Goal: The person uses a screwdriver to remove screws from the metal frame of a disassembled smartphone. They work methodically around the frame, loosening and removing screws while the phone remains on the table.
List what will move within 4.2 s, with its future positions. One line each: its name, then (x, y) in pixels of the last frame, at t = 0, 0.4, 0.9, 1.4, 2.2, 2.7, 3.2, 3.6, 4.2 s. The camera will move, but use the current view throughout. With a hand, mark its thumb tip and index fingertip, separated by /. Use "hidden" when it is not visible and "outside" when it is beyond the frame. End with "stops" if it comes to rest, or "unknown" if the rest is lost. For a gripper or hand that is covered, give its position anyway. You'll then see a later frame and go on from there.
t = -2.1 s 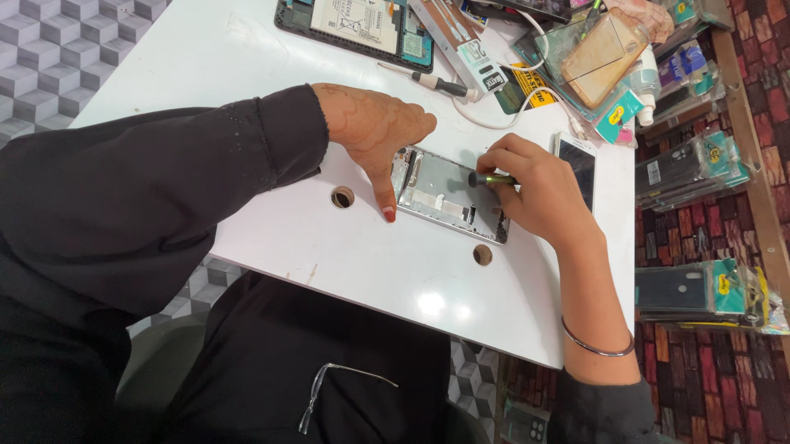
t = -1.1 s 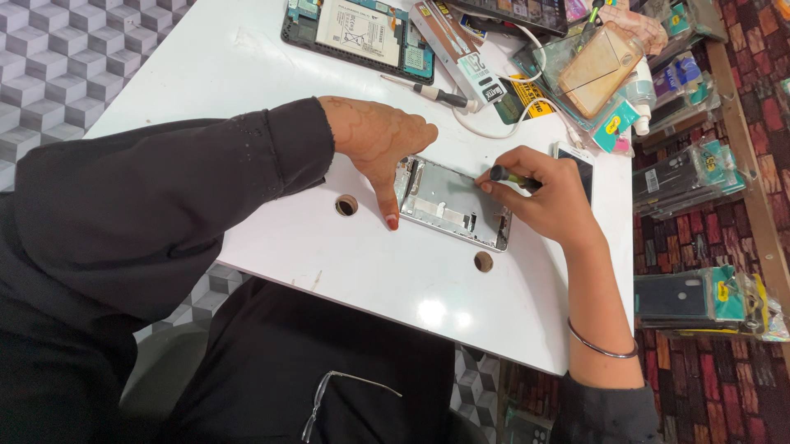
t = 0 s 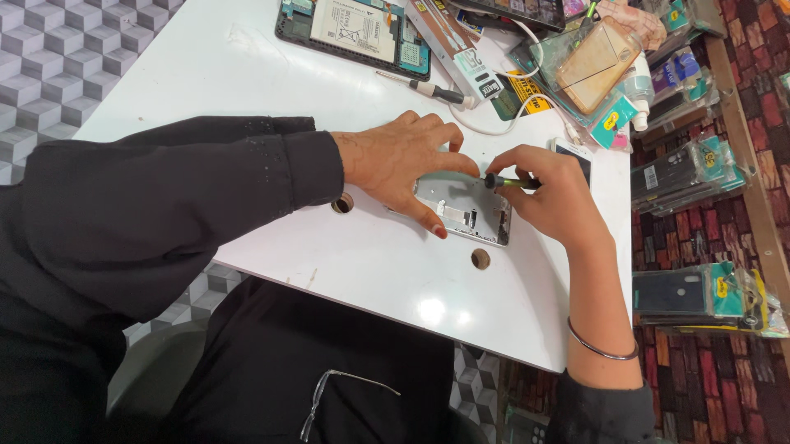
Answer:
green and black screwdriver: (511, 183) (516, 184) (519, 184) (522, 176) (536, 174) (522, 180) (519, 180) (518, 180) (591, 146)
left hand: (435, 241)/(470, 179) (442, 238)/(468, 185) (446, 236)/(469, 185) (449, 232)/(474, 182) (447, 232)/(466, 188) (448, 231)/(460, 188) (450, 235)/(466, 187) stops
right hand: (505, 190)/(495, 170) (509, 192)/(499, 171) (512, 191)/(502, 169) (511, 183)/(506, 161) (528, 176)/(511, 162) (512, 186)/(503, 169) (503, 188)/(498, 167) (503, 189)/(498, 168) (601, 117)/(563, 131)

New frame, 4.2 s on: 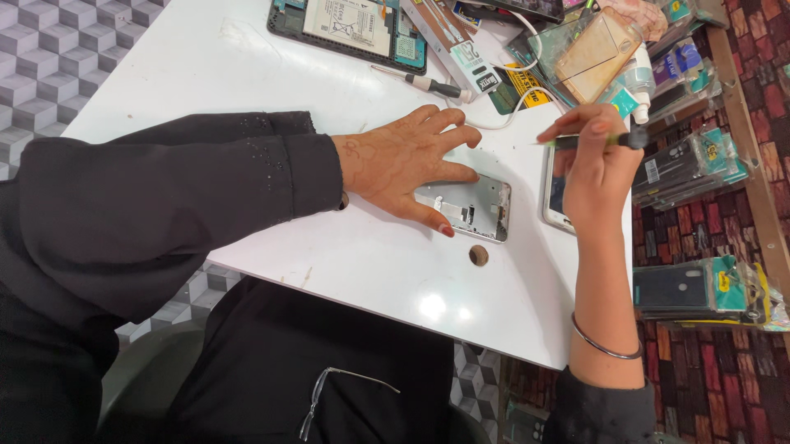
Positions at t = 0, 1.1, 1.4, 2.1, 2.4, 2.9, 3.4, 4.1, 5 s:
green and black screwdriver: (592, 141) (528, 137) (530, 134) (528, 140) stops
left hand: (446, 235)/(467, 179) (414, 239)/(461, 177) (394, 227)/(446, 172) (381, 221)/(434, 175) (385, 219)/(431, 179) (404, 221)/(428, 179) (426, 233)/(437, 180) (429, 237)/(435, 187) (394, 227)/(434, 176)
right hand: (602, 111)/(564, 125) (501, 150)/(572, 100) (501, 149)/(573, 99) (492, 160)/(565, 112) (516, 155)/(575, 118) (517, 157)/(577, 117) (515, 151)/(568, 117) (514, 150)/(567, 113) (514, 141)/(573, 115)

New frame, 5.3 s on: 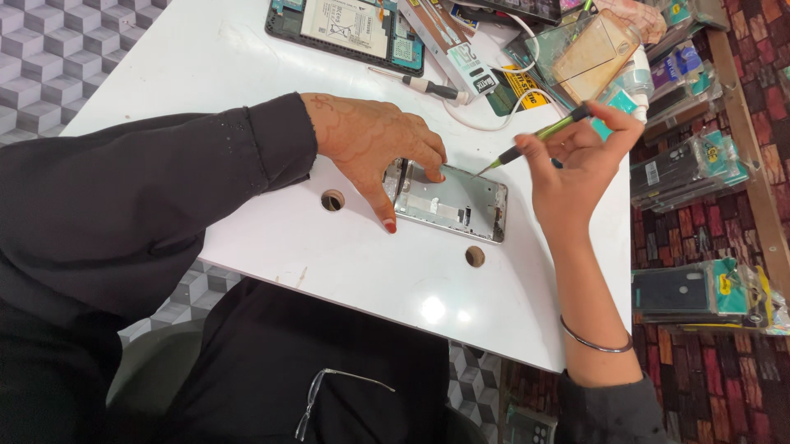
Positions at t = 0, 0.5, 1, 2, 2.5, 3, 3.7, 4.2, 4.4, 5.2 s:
green and black screwdriver: (537, 138) (555, 133) (499, 155) (446, 171) (452, 171) (496, 169) (466, 183) stops
left hand: (388, 230)/(433, 180) (387, 231)/(432, 181) (384, 241)/(405, 157) (381, 237)/(413, 161) (383, 238)/(413, 163) (380, 238)/(420, 158) stops
right hand: (521, 136)/(587, 118) (524, 134)/(548, 112) (492, 162)/(489, 148) (441, 177)/(431, 158) (443, 179)/(431, 159) (471, 144)/(463, 143) (455, 180)/(433, 165) (455, 181)/(432, 164) (454, 180)/(428, 160) (456, 180)/(433, 166)

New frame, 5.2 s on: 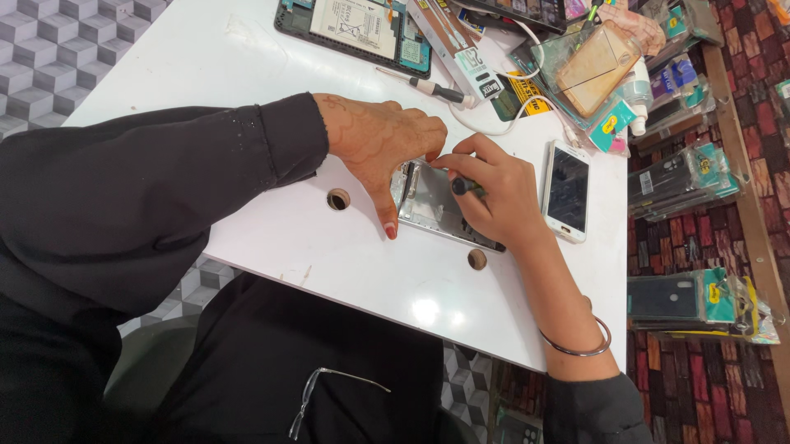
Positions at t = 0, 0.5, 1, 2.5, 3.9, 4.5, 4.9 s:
green and black screwdriver: (469, 186) (471, 187) (474, 185) (456, 198) (466, 181) (459, 175) (460, 175)
left hand: (386, 237)/(424, 164) (385, 236)/(425, 163) (384, 238)/(426, 164) (384, 240)/(413, 167) stops
right hand: (460, 181)/(438, 167) (462, 183)/(439, 166) (461, 180)/(441, 166) (458, 198)/(434, 173) (452, 188)/(444, 170) (445, 185)/(445, 170) (443, 182)/(449, 169)

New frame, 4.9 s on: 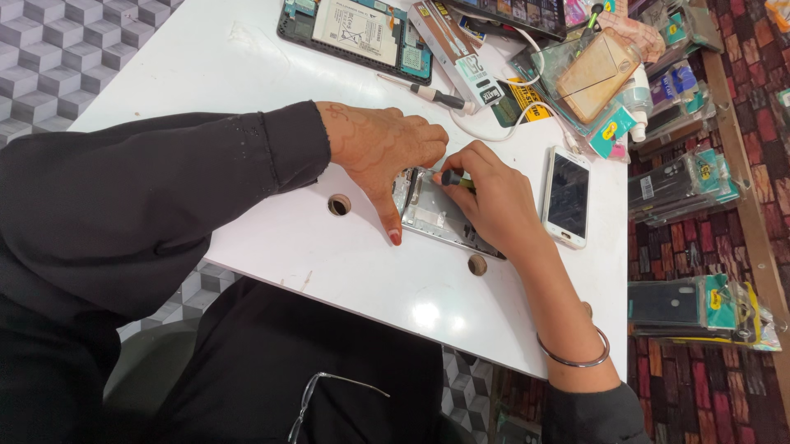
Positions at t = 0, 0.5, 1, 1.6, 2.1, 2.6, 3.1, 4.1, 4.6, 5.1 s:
green and black screwdriver: (462, 180) (464, 183) (469, 185) (476, 186) (474, 192) (471, 200) (470, 203) (478, 204) (477, 204) (493, 194)
right hand: (444, 188)/(450, 174) (442, 177)/(449, 170) (450, 176)/(446, 173) (455, 170)/(448, 172) (451, 174)/(442, 179) (445, 181)/(436, 178) (446, 184)/(438, 181) (465, 196)/(447, 183) (465, 197)/(439, 181) (471, 198)/(443, 181)

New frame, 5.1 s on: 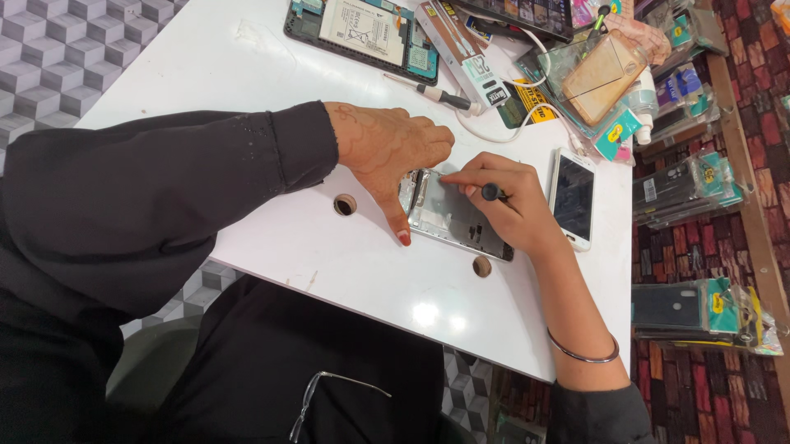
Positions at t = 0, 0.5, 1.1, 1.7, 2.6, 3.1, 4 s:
green and black screwdriver: (497, 195) (492, 195) (491, 195) (514, 188) (503, 180) (507, 181) (472, 182)
right hand: (476, 199)/(448, 181) (468, 197)/(443, 177) (469, 196)/(443, 177) (491, 161)/(478, 161) (493, 162)/(478, 173) (503, 161)/(482, 172) (456, 190)/(453, 178)

